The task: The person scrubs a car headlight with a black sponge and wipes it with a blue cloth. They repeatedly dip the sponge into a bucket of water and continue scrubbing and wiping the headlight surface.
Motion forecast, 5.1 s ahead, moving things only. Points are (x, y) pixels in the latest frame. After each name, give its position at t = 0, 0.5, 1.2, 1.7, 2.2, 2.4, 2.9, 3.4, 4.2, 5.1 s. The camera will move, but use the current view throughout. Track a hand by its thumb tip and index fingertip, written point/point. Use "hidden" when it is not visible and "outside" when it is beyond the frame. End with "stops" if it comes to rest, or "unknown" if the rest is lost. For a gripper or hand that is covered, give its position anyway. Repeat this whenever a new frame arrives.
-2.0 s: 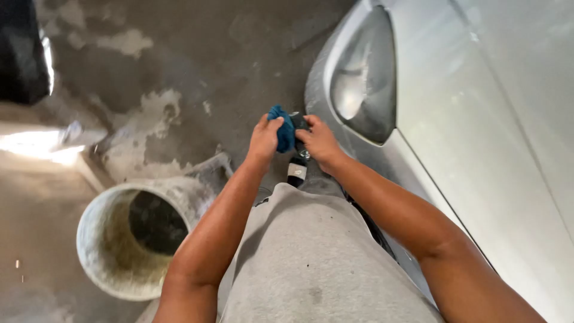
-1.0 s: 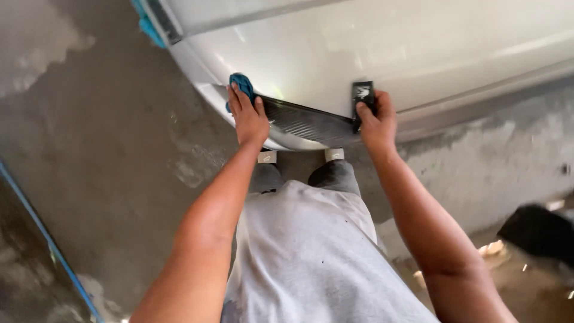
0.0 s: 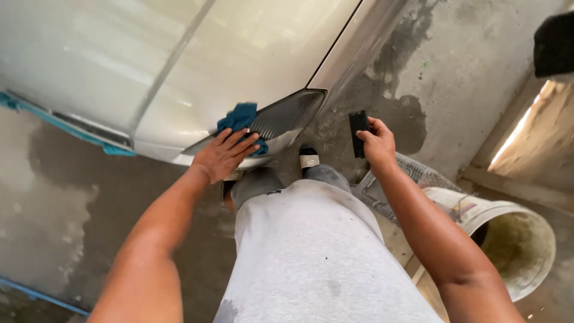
blue cloth: (241, 124) (289, 94) (298, 91) (277, 56) (279, 58) (280, 58) (278, 60) (279, 58) stops
flat black sponge pad: (359, 132) (313, 180) (303, 175) (304, 123) (252, 123) (284, 117) (296, 115) (303, 120) (282, 132) (271, 127)
left hand: (240, 156)/(262, 142) (282, 145)/(303, 124) (296, 125)/(314, 112) (281, 87)/(301, 73) stops
right hand: (359, 132)/(361, 118) (311, 183)/(321, 169) (303, 178)/(313, 168) (301, 126)/(310, 115) (245, 131)/(254, 126) (284, 120)/(291, 113) (294, 119)/(302, 106) (301, 124)/(310, 114) (278, 139)/(289, 130) (260, 136)/(269, 124)

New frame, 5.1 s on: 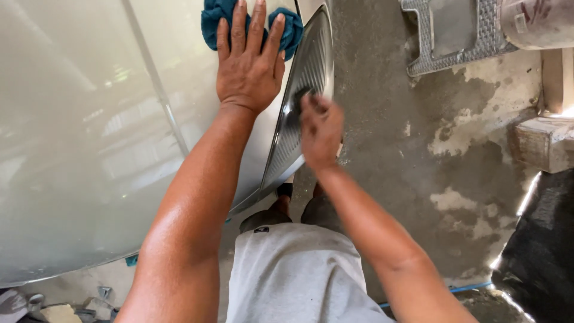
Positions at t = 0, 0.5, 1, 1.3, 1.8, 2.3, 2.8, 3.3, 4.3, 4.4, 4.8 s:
flat black sponge pad: (308, 99) (299, 103) (293, 109) (321, 39) (323, 50) (324, 35) (321, 39) (324, 26) (333, 38) (336, 47) (336, 45)
right hand: (306, 117)/(304, 98) (306, 120)/(292, 107) (300, 125)/(285, 115) (321, 55)/(312, 36) (322, 60)/(312, 44) (329, 55)/(318, 32) (320, 63)/(307, 41) (325, 46)/(318, 25) (336, 53)/(336, 35) stops

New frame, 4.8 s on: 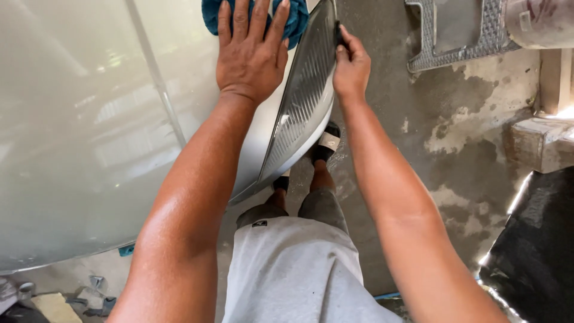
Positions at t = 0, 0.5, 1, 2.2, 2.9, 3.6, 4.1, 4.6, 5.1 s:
blue cloth: (254, 16) (256, 15) (254, 14) (258, 19) (257, 21) (256, 25) (258, 22) (282, 88) (307, 1)
flat black sponge pad: (340, 35) (338, 40) (338, 27) (297, 113) (330, 24) (322, 59) (328, 41) (350, 125) (381, 123)
left hand: (282, 43)/(283, 6) (283, 43)/(285, 6) (282, 42)/(284, 6) (284, 43)/(285, 5) (283, 45)/(283, 6) (285, 42)/(284, 3) (283, 44)/(284, 5) (305, 118)/(312, 89) (343, 40)/(340, 17)
right hand: (340, 46)/(341, 27) (339, 48)/(342, 28) (336, 46)/(341, 25) (305, 127)/(289, 115) (327, 52)/(316, 28) (320, 74)/(309, 53) (327, 59)/(319, 35) (354, 135)/(349, 119) (385, 134)/(381, 119)

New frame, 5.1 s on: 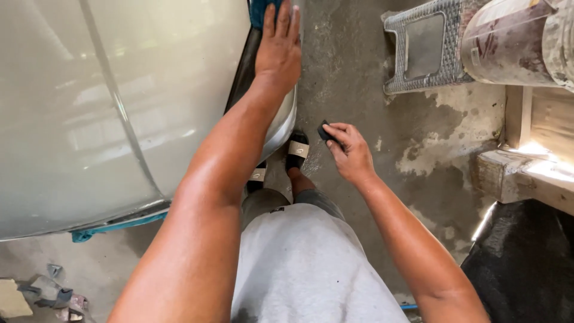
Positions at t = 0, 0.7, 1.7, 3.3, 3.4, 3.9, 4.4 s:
blue cloth: (264, 12) (238, 90) (171, 102) (194, 113) (195, 111) (176, 106) (186, 107)
flat black sponge pad: (326, 132) (334, 145) (252, 166) (240, 128) (224, 159) (228, 151) (251, 116)
left hand: (297, 51)/(296, 29) (252, 127)/(263, 103) (198, 126)/(190, 100) (191, 119)/(186, 99) stops
right hand: (329, 143)/(326, 127) (332, 144)/(331, 127) (253, 172)/(253, 156) (235, 137)/(239, 125) (223, 161)/(227, 150) (224, 160)/(228, 147) (243, 123)/(246, 112)

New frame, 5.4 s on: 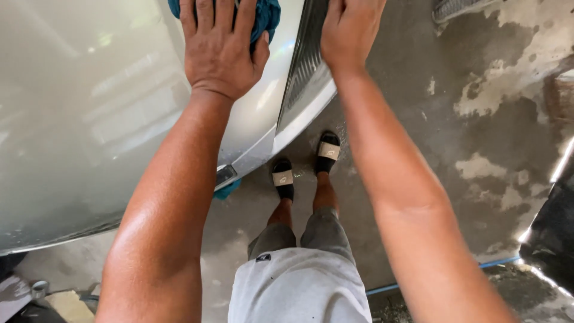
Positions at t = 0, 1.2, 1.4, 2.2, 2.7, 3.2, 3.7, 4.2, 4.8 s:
blue cloth: (235, 13) (233, 10) (234, 10) (233, 11) (235, 12) (235, 13) (233, 9) (227, 2) outside
flat black sponge pad: hidden hidden (303, 92) (321, 38) (298, 85) (297, 92) (328, 42) hidden hidden

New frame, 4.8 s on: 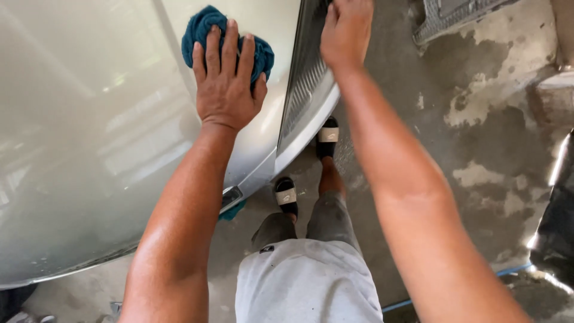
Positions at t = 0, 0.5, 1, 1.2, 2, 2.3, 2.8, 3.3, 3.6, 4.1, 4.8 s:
blue cloth: (226, 47) (271, 95) outside (329, 91) (302, 87) (267, 108) (240, 49) (243, 31) (242, 30) stops
flat black sponge pad: hidden (347, 93) (396, 77) (395, 87) (386, 101) (365, 101) (313, 110) (336, 63) (332, 66) (325, 71) (346, 29)
left hand: (261, 76)/(248, 38) (299, 121)/(308, 92) (349, 20)/outside (311, 132)/(315, 115) (303, 130)/(317, 111) (270, 138)/(289, 120) (261, 63)/(261, 29) (269, 54)/(269, 17) stops
right hand: (328, 24)/(327, 3) (346, 94)/(342, 74) (404, 74)/(396, 57) (405, 85)/(398, 68) (394, 94)/(385, 82) (370, 94)/(367, 80) (306, 117)/(317, 101) (327, 77)/(339, 60) (312, 67)/(344, 49) (301, 86)/(335, 62) (348, 47)/(354, 37)

